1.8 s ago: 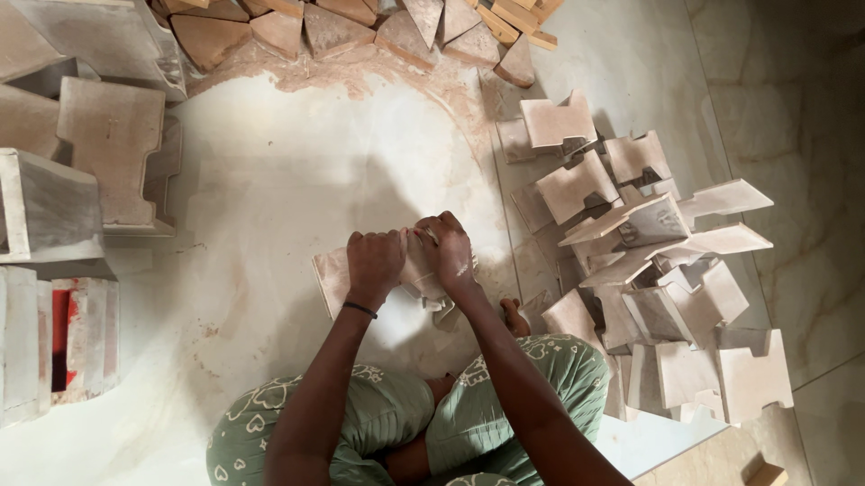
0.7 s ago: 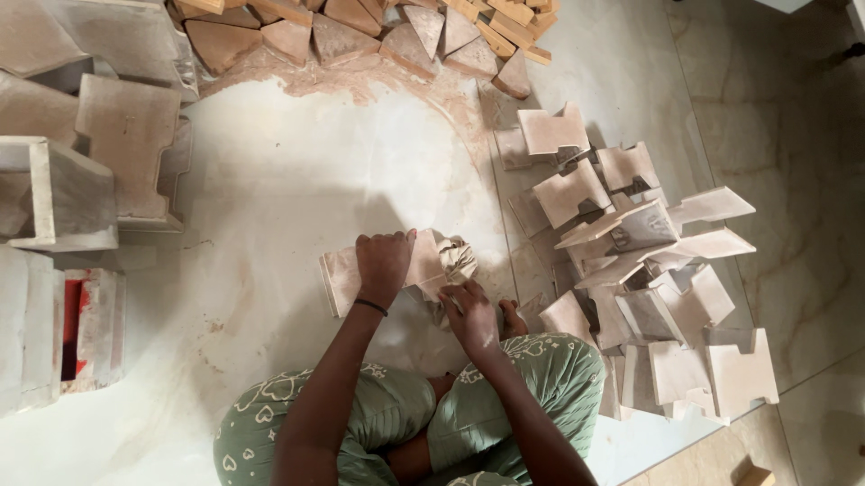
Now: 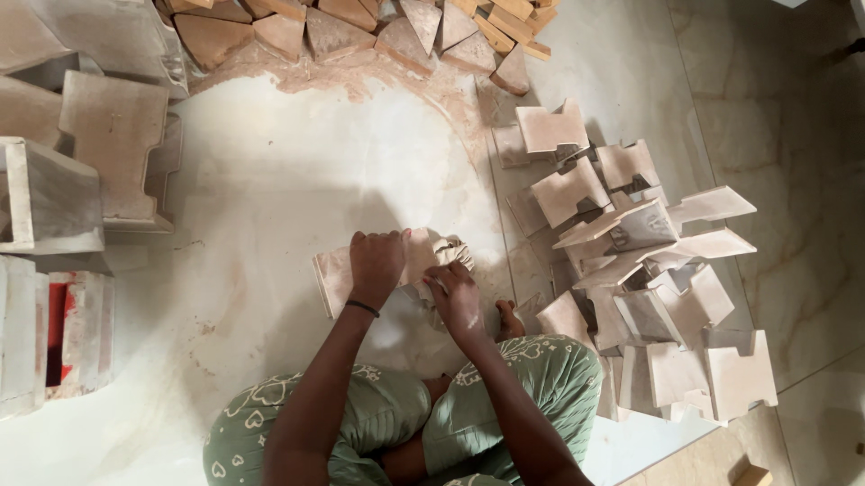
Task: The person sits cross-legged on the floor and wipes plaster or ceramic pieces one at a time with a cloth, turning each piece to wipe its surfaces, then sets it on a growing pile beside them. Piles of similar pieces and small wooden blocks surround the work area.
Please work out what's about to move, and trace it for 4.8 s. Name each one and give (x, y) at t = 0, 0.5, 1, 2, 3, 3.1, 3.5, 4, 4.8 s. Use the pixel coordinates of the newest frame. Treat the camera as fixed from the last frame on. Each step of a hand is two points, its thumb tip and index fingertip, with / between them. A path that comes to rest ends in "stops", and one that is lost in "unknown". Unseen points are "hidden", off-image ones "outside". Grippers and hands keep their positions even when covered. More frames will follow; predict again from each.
small folded sandpaper scrap: (431, 275) (421, 244) (418, 235) (439, 298) (428, 240) (425, 234) (430, 236) (442, 261) (418, 233)
left hand: (415, 220)/(400, 242) (414, 222)/(399, 243) (413, 219)/(401, 242) (399, 212)/(382, 239) (411, 222)/(395, 243) (410, 222)/(396, 240) (408, 215)/(391, 237) (416, 219)/(397, 237) (408, 229)/(397, 238)
right hand: (428, 278)/(429, 272) (416, 243)/(419, 238) (414, 232)/(416, 229) (441, 313)/(441, 305) (421, 236)/(422, 231) (420, 229)/(420, 225) (426, 246)/(421, 237) (440, 269)/(438, 261) (413, 230)/(412, 222)

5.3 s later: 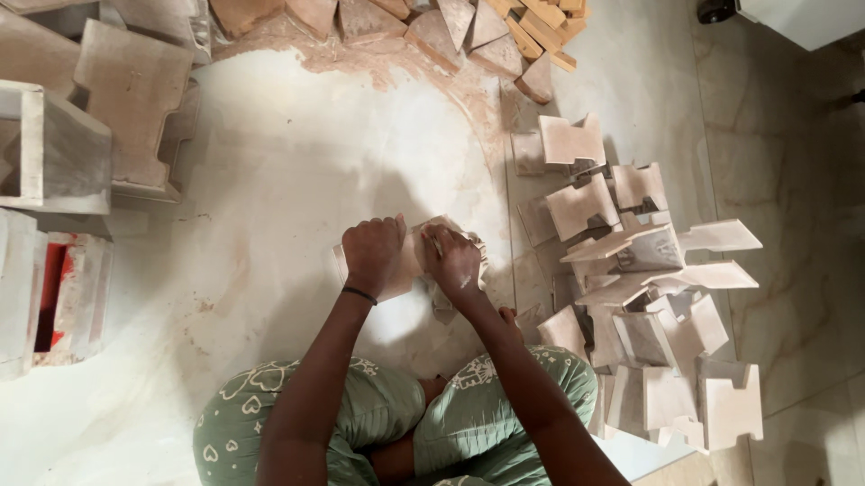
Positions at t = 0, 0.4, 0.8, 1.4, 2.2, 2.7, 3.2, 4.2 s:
notched pinkish-white box piece: (397, 262) (404, 258) (408, 260) (405, 261) (402, 261) (412, 260) stops
small folded sandpaper scrap: (431, 235) (444, 261) (453, 275) (430, 235) (418, 237) (425, 259) (434, 266) (417, 225)
right hand: (424, 229)/(427, 226) (436, 276)/(436, 267) (448, 294)/(451, 281) (423, 251)/(423, 240) (416, 253)/(416, 237) (434, 277)/(426, 262) (438, 280)/(433, 268) (418, 232)/(413, 224)

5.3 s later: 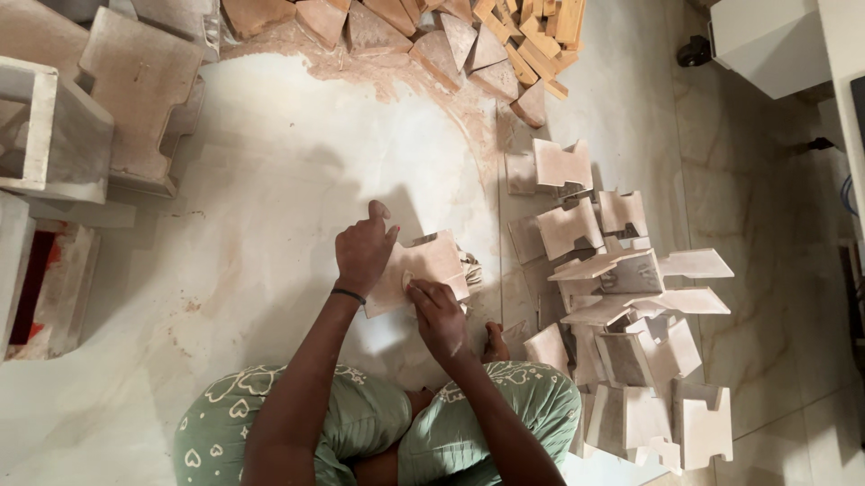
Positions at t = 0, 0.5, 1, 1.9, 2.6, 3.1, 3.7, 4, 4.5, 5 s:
small folded sandpaper scrap: (409, 282) (415, 295) (410, 274) hidden (407, 285) (401, 295) (394, 286) (391, 282) (385, 274) (402, 307)
left hand: (404, 220)/(384, 204) (404, 217)/(387, 205) (405, 216)/(400, 211) (393, 198)/(395, 200) (397, 197)/(386, 199) (385, 191)/(388, 216) (402, 201)/(387, 214) (377, 183)/(389, 207) stops
right hand: (418, 300)/(410, 287) (416, 316)/(412, 305) (406, 286)/(405, 281) (399, 259)/(391, 244) (408, 308)/(406, 298) (399, 312)/(395, 305) (389, 258)/(386, 248) (383, 258)/(379, 250) (389, 291)/(385, 283) (396, 322)/(396, 318)

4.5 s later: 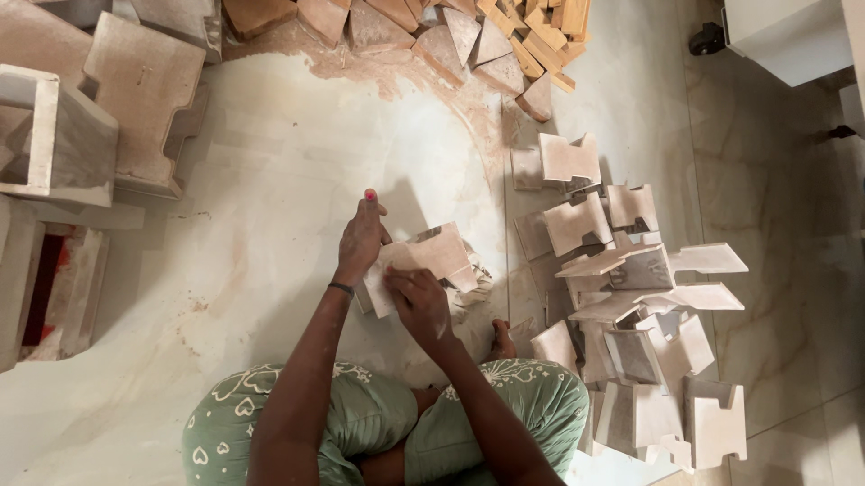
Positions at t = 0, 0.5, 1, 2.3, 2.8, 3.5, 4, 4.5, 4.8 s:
notched pinkish-white box piece: (416, 266) (417, 268) (418, 269) (433, 234) (433, 225) (443, 239) (412, 238) (426, 244) (414, 243)
crumpled beige cloth: (470, 286) (470, 286) (470, 286) (642, 279) (430, 231) (512, 225) (517, 252) (658, 249) (525, 254)
small folded sandpaper scrap: (389, 271) (406, 303) (378, 290) hidden hidden hidden hidden hidden hidden
left hand: (375, 179)/(389, 203) (375, 179)/(389, 206) (382, 181)/(402, 215) (418, 217)/(404, 232) (414, 239)/(412, 224) (440, 245)/(423, 238) (439, 292)/(434, 232) (405, 252)/(414, 235) (395, 210)/(392, 215)
right hand: (393, 288)/(389, 280) (401, 319)/(400, 315) (378, 297)/(376, 291) (766, 336)/(803, 334) (409, 246)/(422, 213) (494, 207)/(503, 178) (462, 214)/(451, 210) (578, 253)/(591, 222) (505, 237)/(514, 213)

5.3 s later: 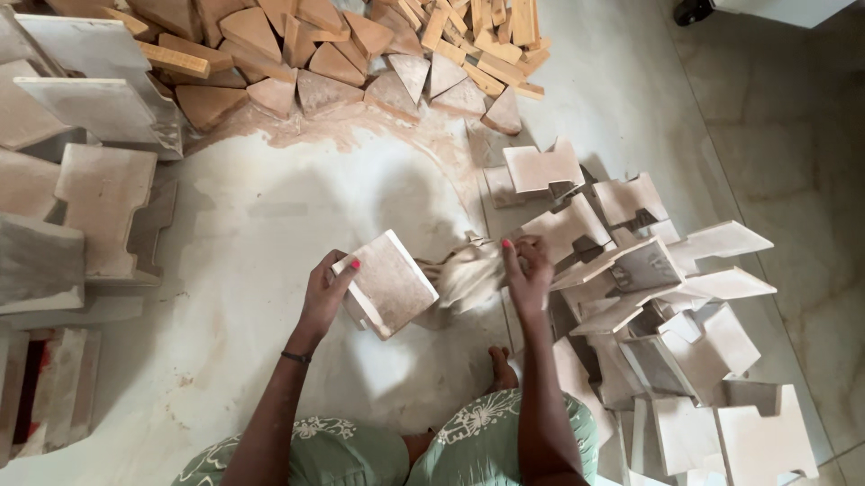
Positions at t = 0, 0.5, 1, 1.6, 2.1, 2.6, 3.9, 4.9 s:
notched pinkish-white box piece: (387, 283) (387, 282) (382, 286) (368, 287) (369, 285) (370, 281) (372, 276) (378, 278)
crumpled beige cloth: (468, 274) (405, 300) stops
small folded sandpaper scrap: hidden hidden (413, 294) (434, 305) (417, 291) (409, 268) (382, 223) (376, 230)
left hand: (363, 254)/(364, 259) (364, 253)/(362, 263) (354, 256)/(351, 246) (347, 253)/(341, 255) (342, 240)/(344, 263) (343, 233)/(345, 258) (350, 228)/(356, 246) (343, 224)/(348, 252)
right hand: (512, 238)/(506, 249) (434, 262)/(440, 239) (416, 293)/(415, 279) (433, 303)/(435, 292) (419, 294)/(419, 280) (409, 270)/(405, 257) (370, 224)/(365, 210) (360, 226)/(354, 215)

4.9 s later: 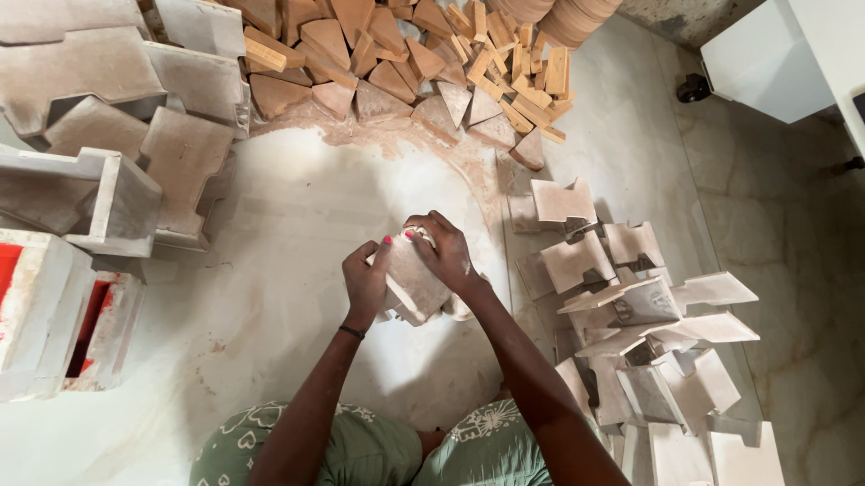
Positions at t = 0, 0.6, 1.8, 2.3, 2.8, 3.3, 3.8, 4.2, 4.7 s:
small folded sandpaper scrap: (420, 235) (422, 241) (445, 269) (463, 301) (464, 312) (455, 312) (437, 278) (417, 237) (418, 233)
left hand: (392, 224)/(390, 251) (396, 225)/(392, 247) (397, 230)/(392, 252) (396, 234)/(393, 255) (394, 238)/(393, 259) (396, 238)/(389, 263) (401, 235)/(399, 255) (405, 230)/(404, 248) (410, 229)/(403, 249)
right hand: (406, 229)/(403, 218) (418, 242)/(414, 230) (445, 282)/(443, 268) (461, 308)/(466, 295) (458, 309)/(457, 298) (451, 317)/(450, 305) (433, 281)/(432, 270) (421, 246)/(415, 234) (411, 230)/(413, 222)

